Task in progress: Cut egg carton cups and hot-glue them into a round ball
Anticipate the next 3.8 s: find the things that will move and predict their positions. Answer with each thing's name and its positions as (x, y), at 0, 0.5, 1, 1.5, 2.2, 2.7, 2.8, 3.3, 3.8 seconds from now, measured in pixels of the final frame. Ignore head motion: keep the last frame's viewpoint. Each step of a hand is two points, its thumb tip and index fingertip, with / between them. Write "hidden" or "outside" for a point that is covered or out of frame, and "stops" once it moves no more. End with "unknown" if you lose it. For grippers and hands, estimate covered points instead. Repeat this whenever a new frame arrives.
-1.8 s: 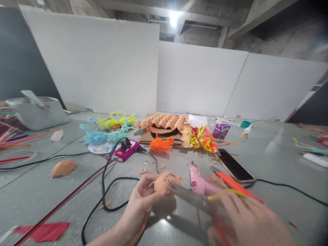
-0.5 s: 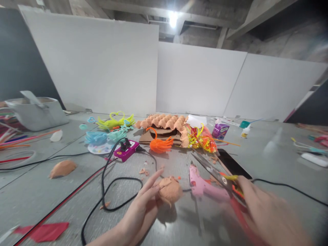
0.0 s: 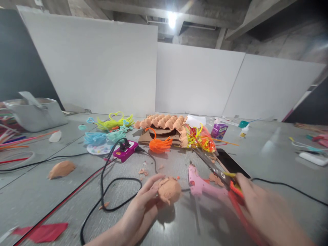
peach egg carton ball: (169, 190) (166, 186) (166, 188) (167, 188) (167, 189) (166, 188) (166, 188) (166, 185) (160, 190)
red and yellow handled scissors: (229, 183) (224, 194) (208, 205) (207, 207) (211, 198) (213, 198) (211, 200) (206, 203) (216, 194)
left hand: (160, 187)/(164, 179) (160, 181)/(158, 180) (161, 183)/(159, 181) (160, 182)/(160, 181) (161, 184)/(165, 179) (158, 184)/(161, 177) (159, 187)/(161, 176) (159, 190)/(160, 175) (158, 186)/(156, 181)
right hand: (232, 189)/(234, 182) (222, 198)/(225, 189) (210, 214)/(208, 195) (205, 215)/(213, 210) (210, 210)/(213, 188) (210, 209)/(215, 192) (208, 213)/(215, 196) (205, 217)/(214, 197) (214, 206)/(220, 190)

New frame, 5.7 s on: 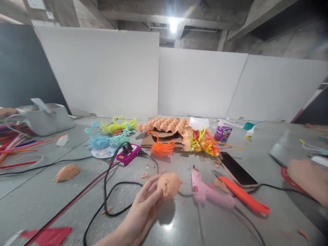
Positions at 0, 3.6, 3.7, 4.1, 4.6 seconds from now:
peach egg carton ball: (169, 185) hidden (172, 213) (173, 209) (175, 209)
yellow pipe cleaner: hidden hidden hidden (222, 113) (234, 173)

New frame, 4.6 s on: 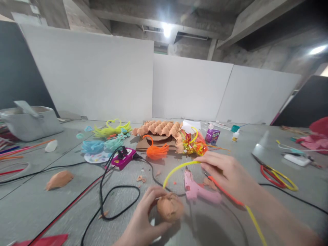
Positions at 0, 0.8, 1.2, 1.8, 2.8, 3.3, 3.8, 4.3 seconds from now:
peach egg carton ball: (170, 208) (171, 209) (170, 206) (170, 205) (165, 195) (164, 197) stops
yellow pipe cleaner: (218, 172) (211, 183) (211, 189) (194, 192) (179, 190) (175, 191) (171, 190) (172, 190)
left hand: (167, 223)/(169, 199) (162, 224)/(161, 196) (162, 221)/(161, 202) (160, 220)/(159, 203) (155, 207)/(154, 187) (151, 203)/(158, 188) (153, 205)/(160, 187) (156, 206)/(163, 190)
right hand: (203, 163)/(194, 167) (196, 174)/(190, 181) (196, 181)/(194, 190) (185, 188)/(173, 188) (177, 203)/(170, 190) (174, 205)/(166, 188) (180, 202)/(165, 189) (176, 201)/(164, 190)

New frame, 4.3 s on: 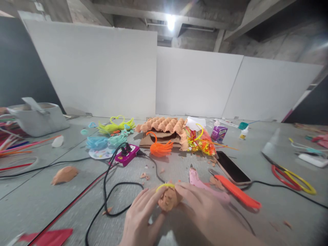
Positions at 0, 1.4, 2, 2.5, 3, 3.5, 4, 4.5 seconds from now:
peach egg carton ball: (168, 198) (168, 193) (170, 196) (170, 199) (171, 202) (170, 197) (173, 200) (176, 208)
yellow pipe cleaner: (176, 189) (189, 193) (197, 194) (193, 193) (194, 191) (205, 186) (207, 185) (201, 192)
left hand: (160, 205)/(167, 189) (160, 203)/(158, 184) (160, 207)/(166, 193) (165, 209)/(167, 194) (164, 212)/(173, 196) (158, 210)/(163, 189) (166, 212)/(162, 187) (167, 220)/(169, 198)
right hand: (181, 201)/(169, 189) (184, 190)/(175, 188) (189, 185)/(185, 188) (180, 199)/(174, 201) (181, 196)/(173, 198) (193, 175)/(192, 181) (191, 178)/(189, 185) (186, 187)/(184, 195)

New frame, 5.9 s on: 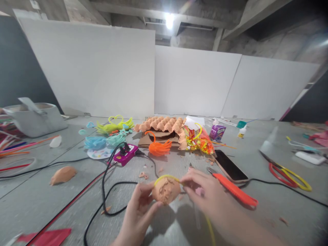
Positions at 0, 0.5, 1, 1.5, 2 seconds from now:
peach egg carton ball: (166, 190) (166, 189) (166, 195) (168, 204) (162, 191)
yellow pipe cleaner: (194, 195) (192, 195) (208, 170) (180, 189) (180, 189)
left hand: (161, 201)/(155, 192) (160, 200)/(154, 192) (162, 208)/(158, 189) (161, 216)/(158, 196) (162, 201)/(156, 185)
right hand: (185, 186)/(181, 190) (184, 189)/(179, 191) (197, 156)/(195, 158) (182, 168)/(179, 166) (211, 192)/(204, 194)

